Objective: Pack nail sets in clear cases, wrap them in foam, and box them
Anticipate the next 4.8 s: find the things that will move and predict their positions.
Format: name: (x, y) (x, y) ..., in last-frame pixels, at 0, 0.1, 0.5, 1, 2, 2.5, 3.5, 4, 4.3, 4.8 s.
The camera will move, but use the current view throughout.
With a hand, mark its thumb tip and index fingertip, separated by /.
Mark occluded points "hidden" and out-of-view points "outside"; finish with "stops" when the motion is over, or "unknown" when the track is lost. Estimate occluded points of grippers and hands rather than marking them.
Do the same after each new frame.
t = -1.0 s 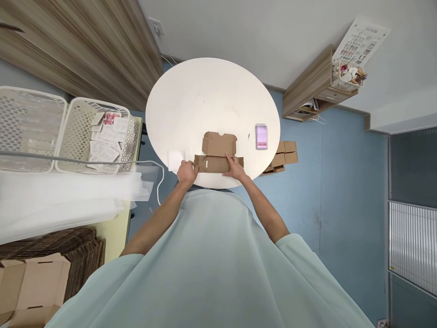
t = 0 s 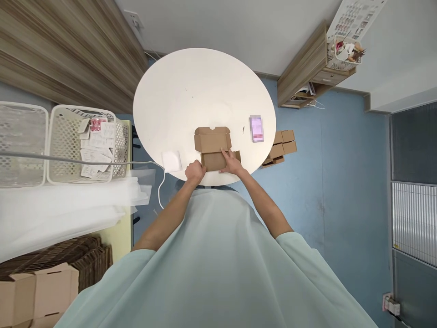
white foam-wrapped packet: (171, 161) (171, 161) (171, 161) (171, 161) (171, 161) (172, 160) (213, 147) (216, 160) stops
left hand: (203, 167)/(201, 167) (203, 167)/(202, 167) (203, 167)/(202, 167) (203, 167)/(202, 166) (192, 161)/(189, 160) (178, 163)/(162, 162) (211, 152)/(206, 151) (212, 163)/(210, 161) (213, 167)/(212, 164) (201, 150)/(194, 146)
right hand: (218, 174)/(221, 149) (218, 174)/(220, 149) (240, 157)/(243, 152) (232, 161)/(232, 163) (230, 158)/(232, 161) (230, 161)/(232, 165) (219, 149)/(223, 146) (222, 163)/(222, 160) (223, 167)/(221, 163) (229, 148)/(232, 145)

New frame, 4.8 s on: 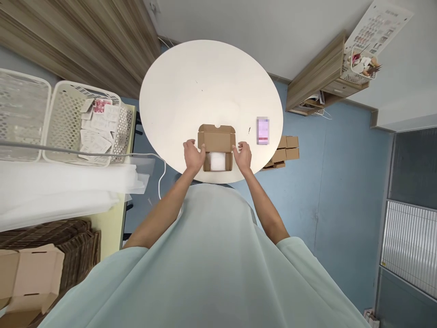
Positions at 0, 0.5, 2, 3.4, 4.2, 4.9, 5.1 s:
brown cardboard mailer box: (217, 148) (218, 148) (218, 154) (217, 153) (225, 160) stops
left hand: (204, 146)/(197, 141) (207, 137)/(197, 127) (204, 167)/(205, 161) (204, 164)/(203, 155) (208, 160)/(209, 159) stops
right hand: (233, 147)/(236, 145) (229, 138)/(234, 133) (232, 166)/(229, 161) (230, 166)/(231, 159) (241, 159)/(239, 162) stops

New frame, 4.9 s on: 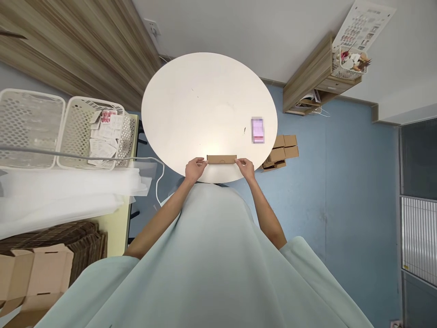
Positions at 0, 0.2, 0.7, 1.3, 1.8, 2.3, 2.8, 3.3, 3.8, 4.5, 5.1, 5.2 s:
brown cardboard mailer box: (221, 159) (221, 159) (221, 164) (227, 168) (263, 183) (287, 169) (302, 148) (296, 139) (290, 139) stops
left hand: (207, 161)/(205, 160) (207, 161)/(205, 160) (208, 171)/(208, 169) (219, 176)/(215, 173) (255, 191)/(250, 188) (280, 176)/(275, 172) (298, 155)/(294, 152) (293, 147)/(289, 144) (283, 152)/(279, 150) (300, 146)/(298, 147) (256, 172)/(254, 171) (241, 180)/(239, 178)
right hand: (236, 159)/(236, 162) (235, 160)/(236, 162) (235, 169)/(235, 168) (239, 172)/(238, 169) (275, 189)/(275, 187) (299, 173)/(297, 176) (314, 151)/(311, 154) (305, 140)/(303, 143) (296, 140)/(295, 142) (310, 139)/(308, 141) (272, 159)/(271, 157) (256, 167)/(257, 164)

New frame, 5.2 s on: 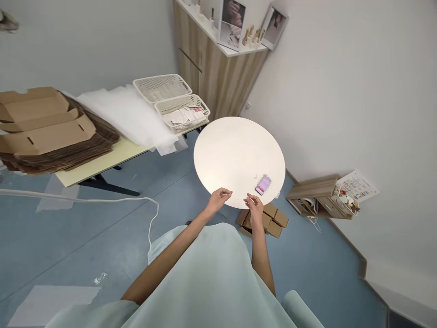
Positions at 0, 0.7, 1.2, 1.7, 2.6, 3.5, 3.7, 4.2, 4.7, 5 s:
card of dark press-on nails: hidden hidden hidden hidden hidden (223, 147) (227, 149) (229, 150) (225, 141) (222, 134)
left hand: (232, 195)/(231, 195) (188, 149)/(186, 151) (187, 127)/(186, 130) unknown
right hand: (248, 197)/(249, 198) (205, 152)/(207, 155) (208, 138)/(210, 142) (208, 138)/(211, 144) (212, 139)/(214, 144) (230, 150)/(227, 155) (235, 152)/(231, 156) (236, 150)/(237, 153) (232, 139)/(233, 142) (225, 131)/(228, 136)

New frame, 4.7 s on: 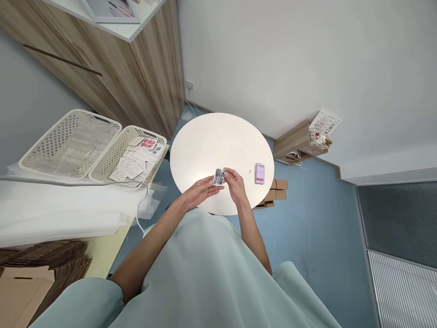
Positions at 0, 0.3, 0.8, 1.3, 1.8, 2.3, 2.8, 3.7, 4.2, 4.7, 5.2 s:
card of dark press-on nails: (218, 177) (209, 171) (207, 169) (209, 171) (207, 170) (212, 172) (213, 173) (210, 179) (215, 181) stops
left hand: (215, 180)/(220, 177) (214, 178)/(207, 168) (202, 169)/(201, 166) (205, 174)/(215, 172) (211, 178)/(207, 168) (207, 174)/(205, 170) (202, 170)/(205, 186) (209, 175)/(207, 181) (213, 179)/(210, 181) (212, 174)/(211, 188) (217, 178)/(211, 187)
right hand: (225, 172)/(224, 169) (213, 168)/(217, 168) (214, 165)/(216, 167) (216, 165)/(216, 166) (210, 169)/(212, 170) (218, 168)/(219, 172) (219, 171)/(220, 174) (217, 182)/(217, 181) (222, 178)/(221, 179) (220, 183)/(218, 181) (217, 186)/(221, 177)

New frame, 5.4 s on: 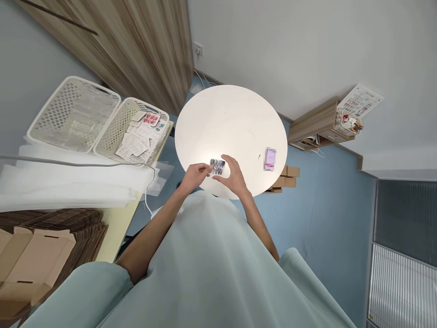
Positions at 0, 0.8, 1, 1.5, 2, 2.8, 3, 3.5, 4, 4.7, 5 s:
card of dark press-on nails: (216, 167) (200, 169) stops
clear plastic case: hidden hidden hidden hidden hidden hidden hidden hidden (75, 127) (183, 151) (215, 155)
left hand: (217, 165)/(211, 173) (170, 180)/(172, 181) (157, 181)/(159, 181) (116, 157)/(117, 154) (82, 112)/(72, 114) (97, 112)/(72, 107) (94, 107)/(72, 107) (86, 114)/(74, 116) (77, 116)/(77, 114) (172, 154)/(174, 147) (207, 157)/(204, 149)
right hand: (212, 175)/(218, 156) (196, 174)/(198, 162) (192, 173)/(194, 161) (171, 164)/(174, 157) (154, 168)/(157, 161) (158, 171)/(162, 165) (154, 171)/(158, 165) (161, 174)/(164, 167) (163, 172)/(166, 166) (194, 144)/(195, 143) (224, 153)/(224, 154)

